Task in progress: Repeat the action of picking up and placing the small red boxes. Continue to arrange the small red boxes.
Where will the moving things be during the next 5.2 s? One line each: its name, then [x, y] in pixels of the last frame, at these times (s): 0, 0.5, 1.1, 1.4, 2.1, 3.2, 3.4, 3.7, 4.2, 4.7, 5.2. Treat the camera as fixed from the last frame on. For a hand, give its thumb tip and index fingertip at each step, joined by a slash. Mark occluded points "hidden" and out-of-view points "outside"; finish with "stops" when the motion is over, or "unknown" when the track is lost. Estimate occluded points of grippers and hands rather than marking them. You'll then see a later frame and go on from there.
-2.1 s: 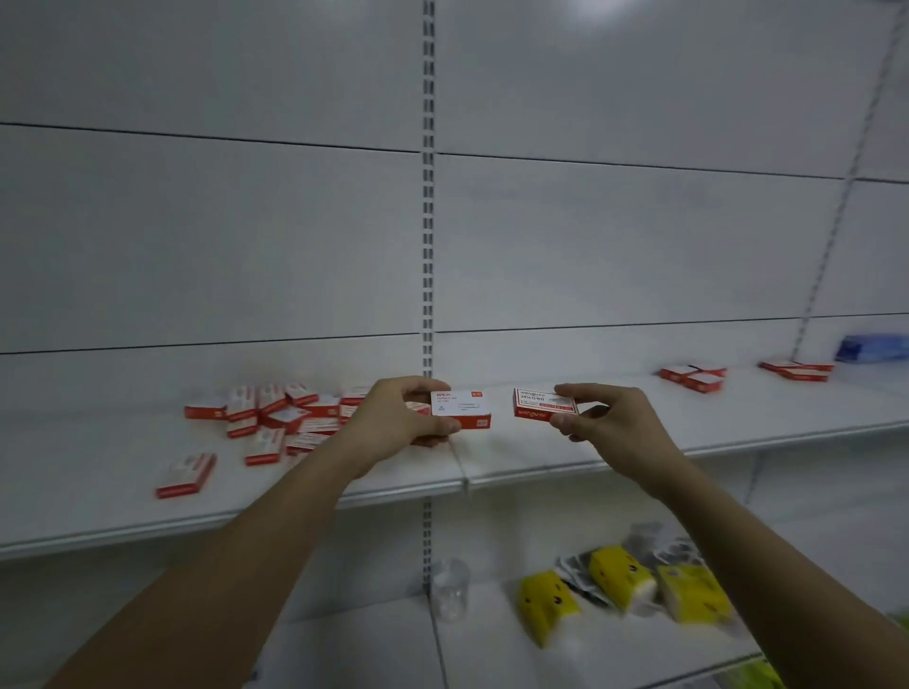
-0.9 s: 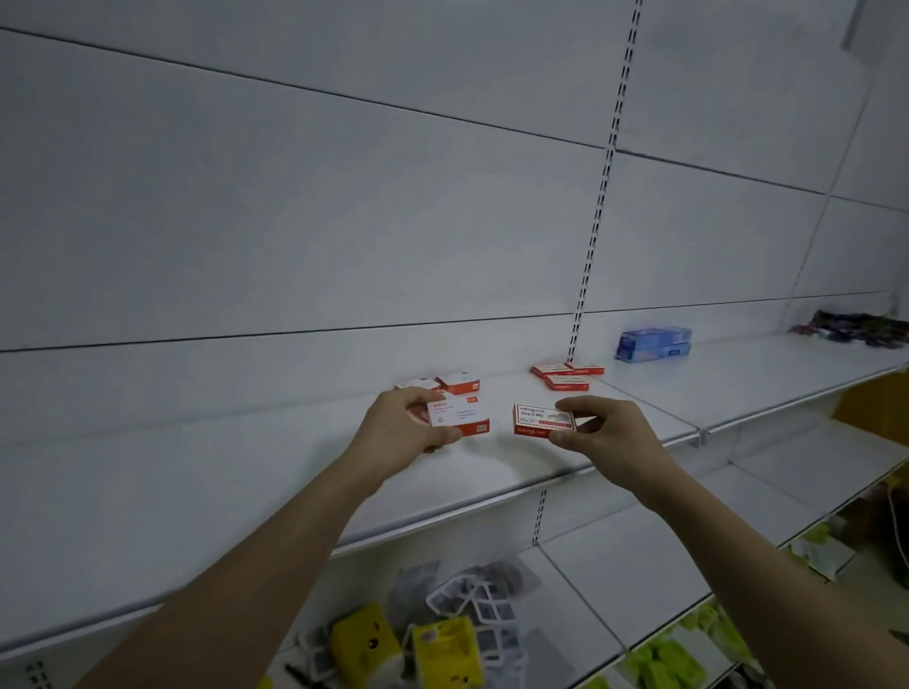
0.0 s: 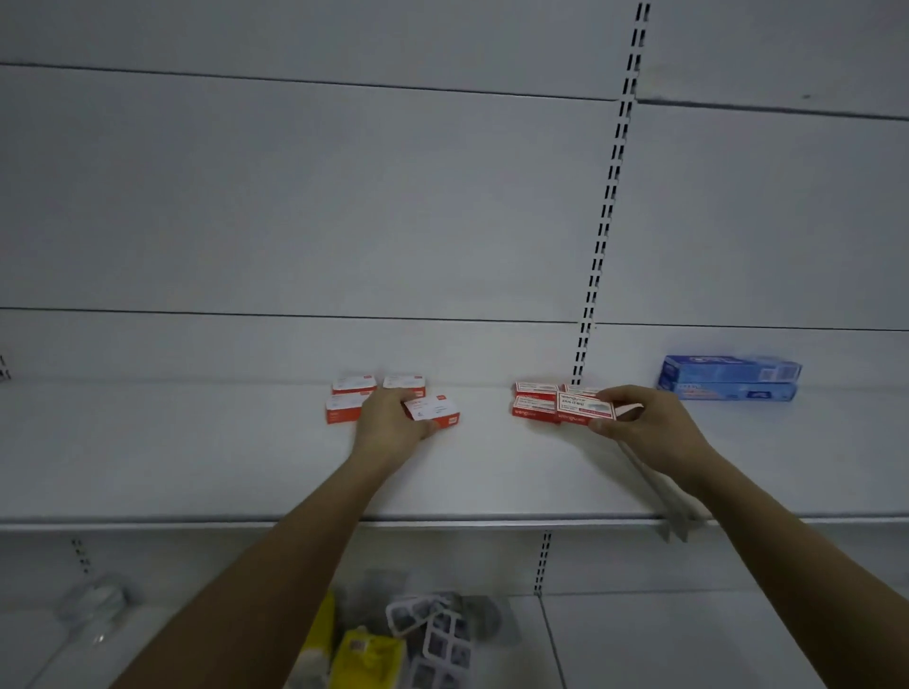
white and red paper clip box: [432, 411] [421, 408] [424, 406] [422, 406] [403, 409] stops
left hand: [440, 422]/[420, 390] [427, 414]/[408, 394] [417, 415]/[414, 394] [413, 417]/[412, 394] [334, 441]/[331, 431] outside outside outside outside outside outside
right hand: [592, 425]/[594, 398] [596, 421]/[606, 403] [606, 416]/[604, 403] [607, 415]/[603, 403] [408, 427]/[406, 440] outside outside outside outside outside outside

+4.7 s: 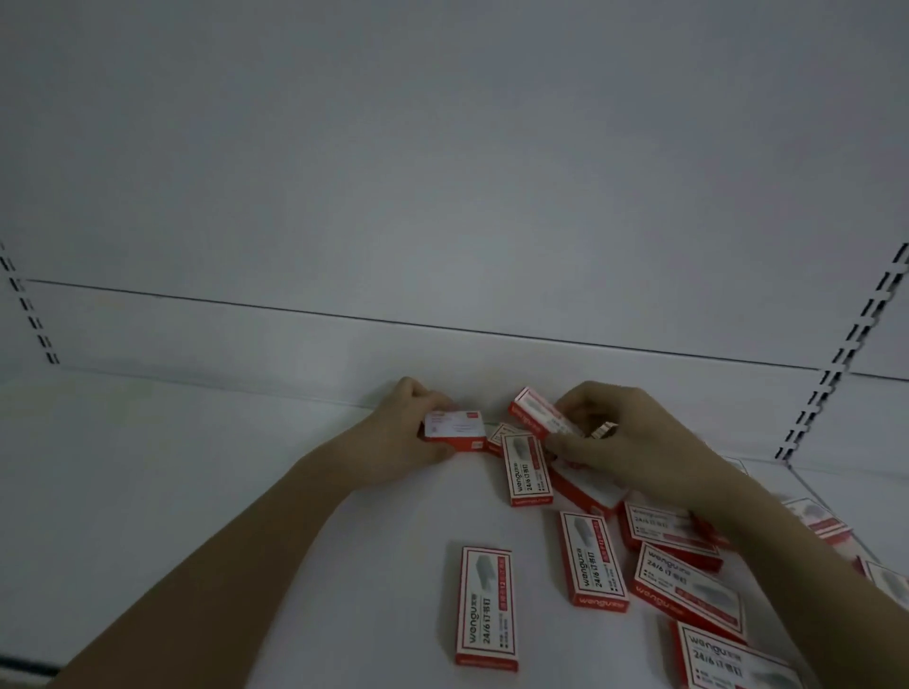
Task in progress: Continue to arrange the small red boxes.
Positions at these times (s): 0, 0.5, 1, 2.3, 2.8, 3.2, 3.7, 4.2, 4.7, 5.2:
white and red paper clip box: [454, 429] [472, 407] [481, 411] [499, 410] [597, 470] outside hidden hidden outside outside
red staple box: [543, 415] [558, 417] [569, 417] [591, 404] [795, 511] outside hidden hidden outside outside
left hand: [452, 450]/[459, 407] [465, 439]/[474, 384] [479, 448]/[477, 393] [493, 447]/[497, 390] [595, 512]/[609, 441] outside unknown
right hand: [542, 436]/[548, 419] [561, 439]/[566, 403] [571, 433]/[591, 412] [603, 441]/[598, 396] [798, 582]/[806, 510] outside unknown

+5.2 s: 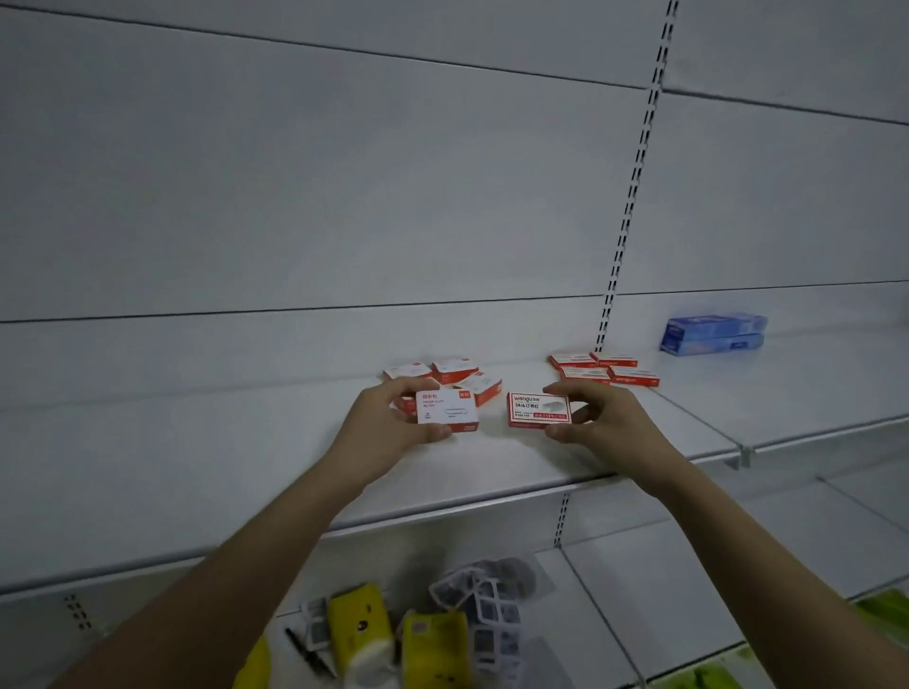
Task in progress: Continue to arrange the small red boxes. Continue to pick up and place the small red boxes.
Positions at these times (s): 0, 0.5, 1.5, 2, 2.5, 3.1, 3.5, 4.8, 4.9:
white and red paper clip box: [446, 409] [433, 421] [429, 417] [440, 412] stops
red staple box: [540, 409] [582, 398] [591, 396] stops
left hand: [450, 431]/[442, 386] [455, 426]/[432, 399] [457, 420]/[421, 395] [260, 457]/[224, 444] outside outside outside outside outside
right hand: [546, 431]/[544, 389] [597, 407]/[598, 382] [623, 374]/[621, 366] [285, 457]/[300, 456] outside outside outside outside outside

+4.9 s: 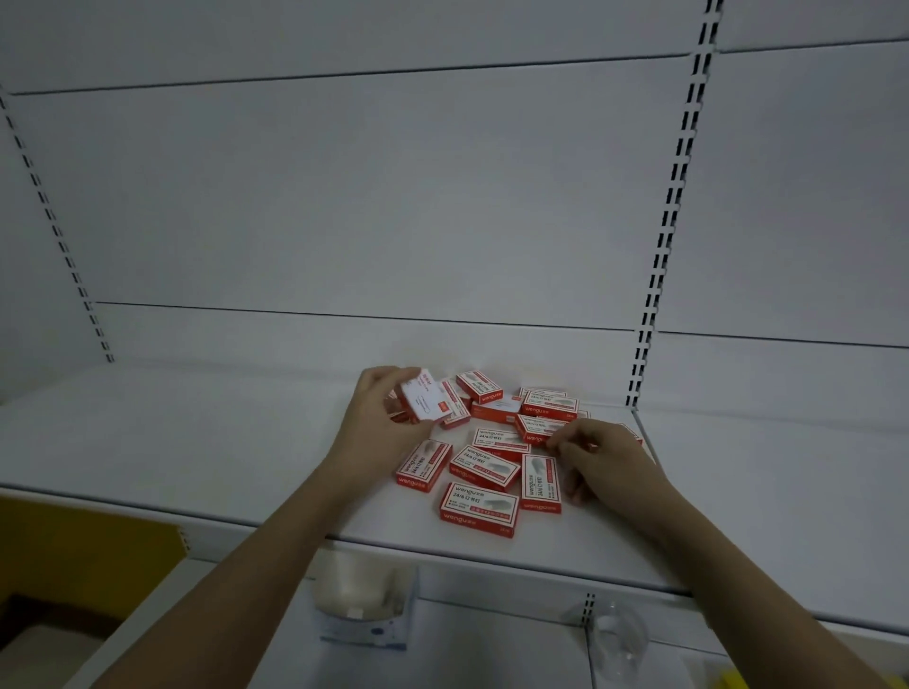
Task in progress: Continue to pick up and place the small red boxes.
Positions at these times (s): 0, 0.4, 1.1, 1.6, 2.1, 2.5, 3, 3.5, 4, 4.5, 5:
white and red paper clip box: [425, 398] [424, 405] [422, 421] [404, 429] [416, 461] [567, 505] outside outside outside outside outside
red staple box: [540, 482] [540, 481] [558, 500] [558, 439] [562, 462] [746, 515] outside outside outside outside outside
left hand: [432, 421]/[421, 368] [438, 431]/[419, 375] [451, 448]/[422, 398] [439, 455]/[417, 396] [441, 490]/[433, 421] [586, 533]/[579, 461] outside outside outside outside outside
right hand: [564, 442]/[551, 450] [540, 459]/[523, 452] [566, 518]/[546, 484] [559, 475]/[554, 432] [552, 501]/[559, 451] [751, 565]/[758, 498] outside unknown

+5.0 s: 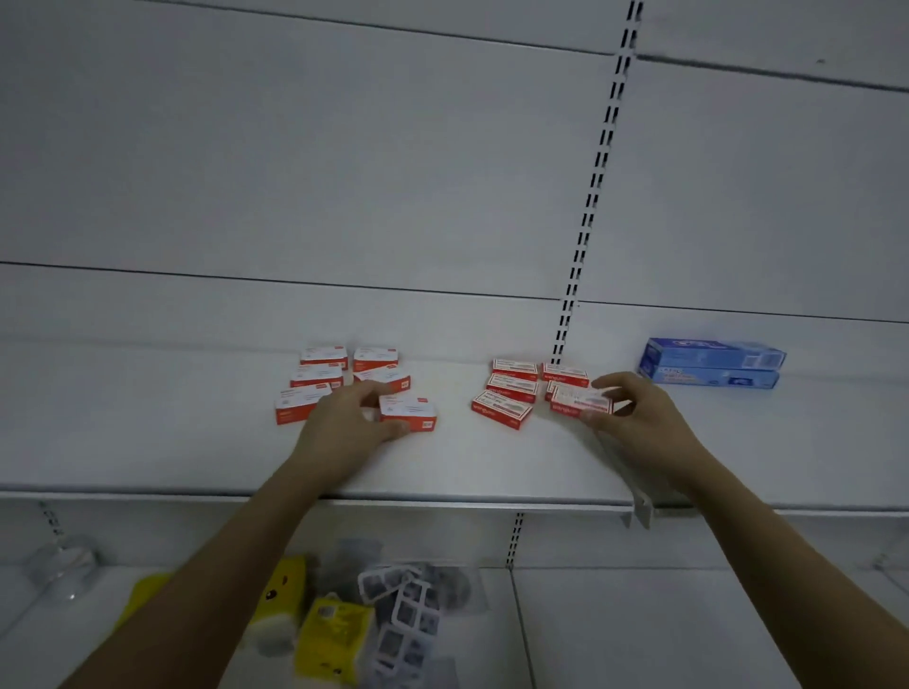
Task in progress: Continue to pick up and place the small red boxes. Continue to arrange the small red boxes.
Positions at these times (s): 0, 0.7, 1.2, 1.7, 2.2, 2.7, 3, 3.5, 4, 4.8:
white and red paper clip box: [408, 412] [389, 406] [396, 400] stops
red staple box: [581, 402] [562, 413] [564, 412] stops
left hand: [411, 416]/[395, 382] [398, 412]/[390, 388] [390, 412]/[391, 388] outside outside outside outside outside outside outside
right hand: [580, 410]/[588, 389] [575, 422]/[570, 404] [581, 395]/[577, 382] [14, 433]/[60, 434] outside outside outside outside outside outside

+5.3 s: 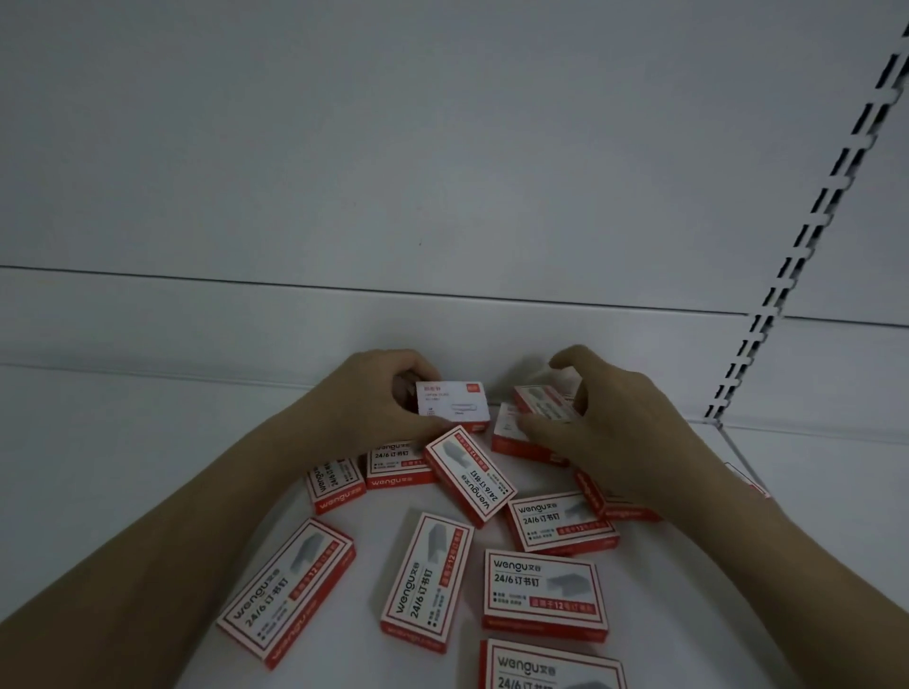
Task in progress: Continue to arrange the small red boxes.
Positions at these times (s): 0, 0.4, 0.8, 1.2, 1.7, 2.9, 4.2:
white and red paper clip box: [453, 403] [442, 374] [440, 360] [412, 310] [483, 324] hidden outside
red staple box: [545, 405] [539, 415] [528, 417] [526, 378] [654, 400] hidden outside
left hand: [453, 423]/[443, 384] [433, 408]/[432, 353] [430, 393]/[424, 339] [410, 355]/[403, 283] [478, 388]/[481, 289] unknown
right hand: [514, 411]/[539, 362] [578, 399]/[522, 366] [552, 424]/[514, 382] [545, 405]/[528, 352] [666, 456]/[676, 370] unknown

